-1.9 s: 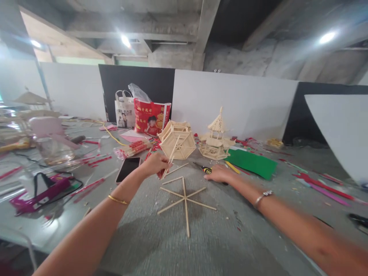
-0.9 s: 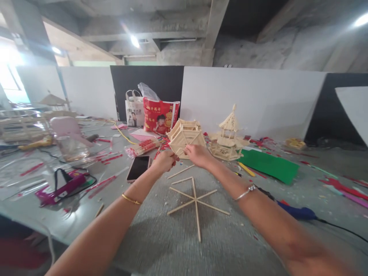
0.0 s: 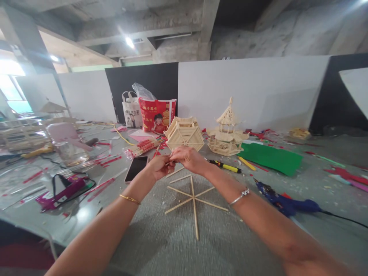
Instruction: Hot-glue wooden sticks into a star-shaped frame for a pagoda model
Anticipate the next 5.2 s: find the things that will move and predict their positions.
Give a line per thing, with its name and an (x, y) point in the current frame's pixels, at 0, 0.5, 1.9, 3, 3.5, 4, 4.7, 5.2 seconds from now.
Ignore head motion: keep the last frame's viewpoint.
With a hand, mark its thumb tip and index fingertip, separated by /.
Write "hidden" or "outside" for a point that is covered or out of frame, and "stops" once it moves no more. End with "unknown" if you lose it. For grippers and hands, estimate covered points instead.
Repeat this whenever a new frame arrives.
yellow and black pliers: (224, 166) (224, 166) (224, 166) (224, 166) (224, 166) (224, 166) (224, 166) (217, 169)
bunch of wooden sticks: (171, 159) (173, 158) (168, 161) (165, 173) stops
long wooden stick: (175, 172) (175, 172) (175, 172) (183, 166) (180, 153) (178, 151) (176, 152) (174, 151)
left hand: (176, 158)/(174, 157) (179, 153)/(180, 154) (169, 164)/(169, 167) (177, 162)/(171, 169) (179, 164)/(173, 169) (179, 168)/(177, 169) (177, 167)/(176, 169) (175, 166)/(176, 168)
right hand: (174, 159)/(171, 163) (174, 146)/(176, 153) (184, 168)/(184, 165) (196, 157)/(196, 161) (191, 141)/(188, 136) (195, 138)/(194, 137) (197, 140)/(197, 139) (210, 169)/(217, 167)

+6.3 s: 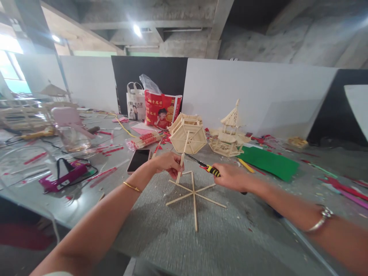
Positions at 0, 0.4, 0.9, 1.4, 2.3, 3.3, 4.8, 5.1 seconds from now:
yellow and black pliers: (213, 171) (211, 171) (211, 170) (208, 169) (210, 164) (204, 160) (207, 161) (218, 163)
long wooden stick: (184, 153) (184, 153) (185, 153) (183, 154) (187, 143) (183, 142) (182, 142) (187, 142)
left hand: (186, 173)/(182, 170) (184, 173)/(182, 170) (184, 174)/(182, 171) (183, 174)/(178, 171) (183, 156)/(179, 157) (178, 150)/(175, 153) (175, 151)/(172, 153) (174, 155)/(173, 159)
right hand: (216, 178)/(213, 174) (215, 178)/(212, 176) (214, 177)/(211, 177) (211, 177)/(209, 177) (214, 173)/(214, 173) (206, 171)/(205, 169) (206, 166)/(210, 164) (200, 147)/(199, 142)

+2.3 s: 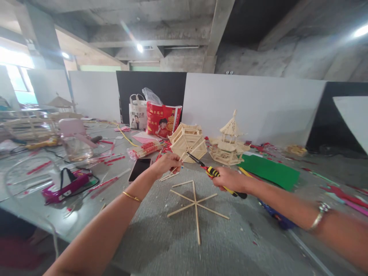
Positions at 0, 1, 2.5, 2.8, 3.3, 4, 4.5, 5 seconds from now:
yellow and black pliers: (212, 172) (205, 169) (209, 170) (230, 169) stops
bunch of wooden sticks: (168, 176) (168, 176) (168, 176) (168, 176) (168, 176) (168, 176) (168, 176) (174, 170)
long wooden stick: (189, 152) (185, 151) (184, 151) (189, 151) (189, 147) (181, 161) hidden hidden
left hand: (185, 165)/(181, 166) (180, 159)/(177, 162) (177, 160)/(175, 162) (177, 164)/(175, 167) (174, 152)/(172, 156) (186, 158)/(185, 160) (180, 164)/(174, 169) (173, 174)/(170, 175)
right hand: (216, 182)/(216, 182) (208, 180)/(207, 178) (208, 175)/(212, 172) (201, 155)/(201, 151) (201, 144)/(197, 148) (181, 155)/(182, 155) (194, 147)/(195, 149) (206, 140)/(208, 145)

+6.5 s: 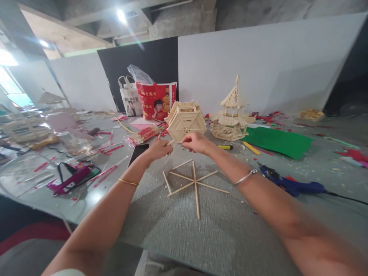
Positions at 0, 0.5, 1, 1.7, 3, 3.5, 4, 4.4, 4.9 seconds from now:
bunch of wooden sticks: (170, 143) (162, 145) (161, 147) (164, 144) (163, 143) (175, 145) (177, 146) stops
short wooden stick: (182, 164) (176, 163) (177, 162) (171, 144) hidden hidden hidden hidden hidden
short wooden stick: (167, 182) (167, 182) (167, 182) (167, 182) (179, 146) (181, 146) hidden hidden hidden
left hand: (172, 151)/(170, 153) (168, 147)/(165, 153) (167, 147)/(167, 150) (172, 141)/(172, 143) (170, 142)/(170, 143) (183, 147)/(179, 147) (180, 142)/(182, 145) (176, 142)/(179, 143) (183, 147)/(181, 152)
right hand: (181, 145)/(181, 147) (178, 165)/(179, 162) (177, 160)/(178, 157) (168, 139)/(170, 143) (172, 149)/(177, 155) (179, 140)/(181, 146) (184, 137)/(184, 142) (188, 135)/(189, 139) (180, 141)/(186, 145)

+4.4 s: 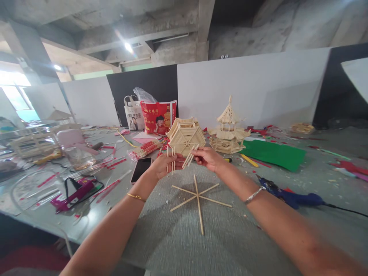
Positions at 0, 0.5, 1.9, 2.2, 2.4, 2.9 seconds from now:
bunch of wooden sticks: (179, 159) (181, 158) (179, 172) stops
left hand: (179, 156)/(182, 157) (185, 160)/(184, 165) (176, 165)/(175, 169) (174, 162)/(173, 167) (174, 161)/(174, 165) (181, 163)/(179, 166)
right hand: (190, 149)/(191, 153) (183, 155)/(188, 159) (235, 110)/(235, 115) (240, 108)/(241, 110) (246, 104)/(246, 108) (263, 96)/(255, 100)

